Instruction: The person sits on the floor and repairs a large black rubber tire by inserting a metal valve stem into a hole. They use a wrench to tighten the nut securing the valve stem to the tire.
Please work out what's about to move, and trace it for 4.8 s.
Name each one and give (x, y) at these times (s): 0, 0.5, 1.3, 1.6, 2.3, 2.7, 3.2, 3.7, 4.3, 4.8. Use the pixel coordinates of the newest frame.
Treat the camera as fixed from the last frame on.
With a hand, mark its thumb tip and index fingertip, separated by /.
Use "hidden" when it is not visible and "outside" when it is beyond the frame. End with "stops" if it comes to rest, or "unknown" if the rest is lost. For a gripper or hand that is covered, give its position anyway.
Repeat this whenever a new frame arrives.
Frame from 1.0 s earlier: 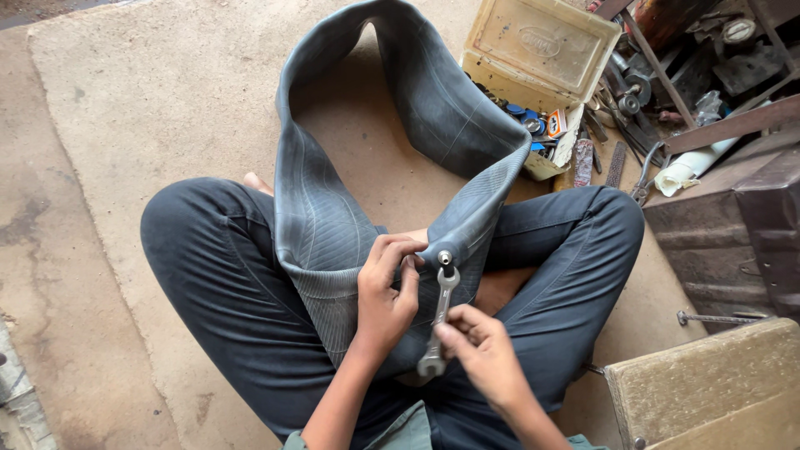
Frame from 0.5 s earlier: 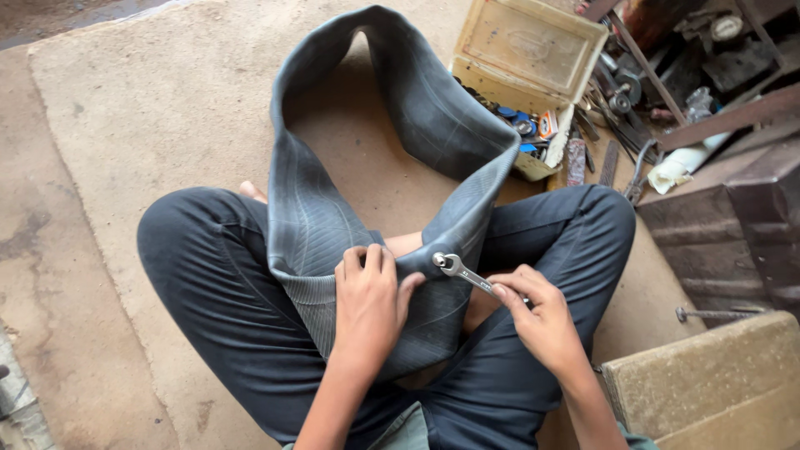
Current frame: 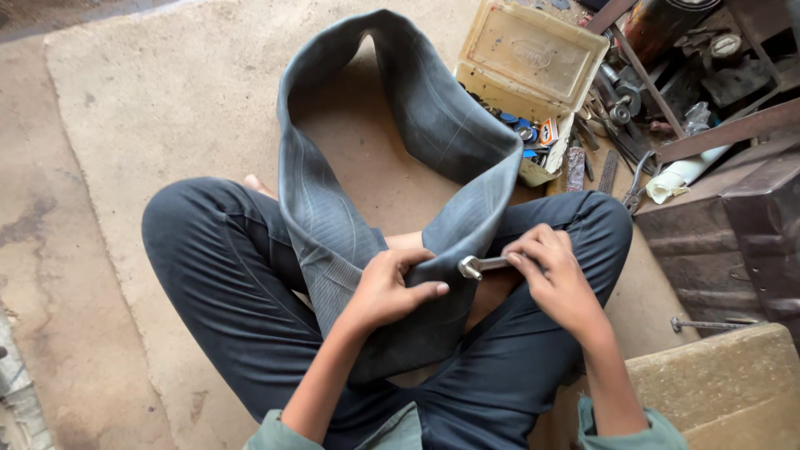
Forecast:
silver open-end wrench: (504, 261) (495, 274) (475, 302) (488, 283) (466, 310) (538, 260) (511, 244) (488, 233) (488, 236) (479, 238)
left hand: (445, 291)/(437, 264) (436, 283)/(439, 270) (436, 277)/(437, 266) (442, 280)/(446, 271) (443, 282)/(445, 269) (436, 286)/(445, 271) (436, 290)/(439, 277) (431, 289)/(433, 277) (429, 290)/(434, 279) (424, 286)/(429, 280)
right hand: (513, 259)/(510, 256) (499, 282)/(523, 259) (462, 355)/(489, 313) (491, 295)/(491, 271) (455, 330)/(469, 305) (549, 270)/(549, 261) (507, 253)/(506, 233) (486, 253)/(485, 227) (489, 247)/(490, 230) (482, 248)/(483, 233)

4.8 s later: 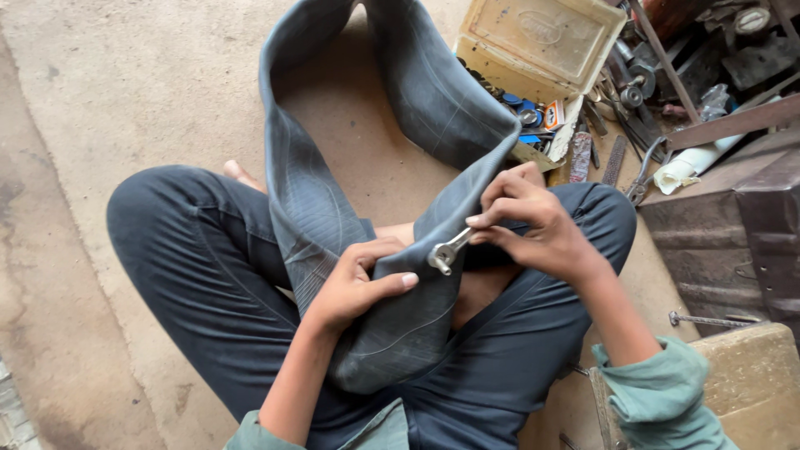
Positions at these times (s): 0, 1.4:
silver open-end wrench: (472, 230) (399, 307)
left hand: (412, 281)/(418, 273) (396, 265)/(412, 235)
right hand: (475, 241)/(476, 225) (383, 370)/(410, 300)

